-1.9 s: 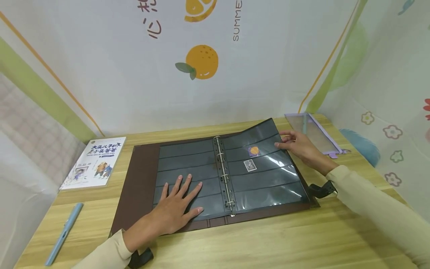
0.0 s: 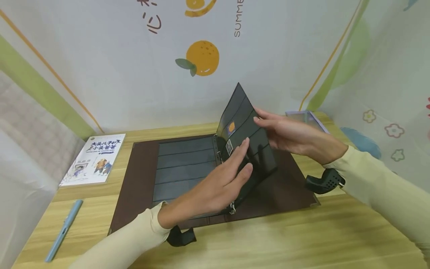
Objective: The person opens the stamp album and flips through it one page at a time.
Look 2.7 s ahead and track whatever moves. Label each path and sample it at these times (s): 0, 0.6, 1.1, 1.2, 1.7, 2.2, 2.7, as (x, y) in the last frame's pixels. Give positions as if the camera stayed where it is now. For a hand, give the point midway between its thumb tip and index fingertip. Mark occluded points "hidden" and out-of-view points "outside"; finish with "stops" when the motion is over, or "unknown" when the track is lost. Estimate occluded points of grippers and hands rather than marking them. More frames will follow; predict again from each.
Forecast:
black stamp album page: (245, 142) (219, 147) (221, 154) (221, 154) (217, 157) (195, 159) (187, 170)
left hand: (249, 152) (224, 149) (219, 152) (218, 153) (211, 155) (170, 158) (149, 180)
right hand: (251, 110) (222, 136) (224, 140) (228, 141) (254, 179) stops

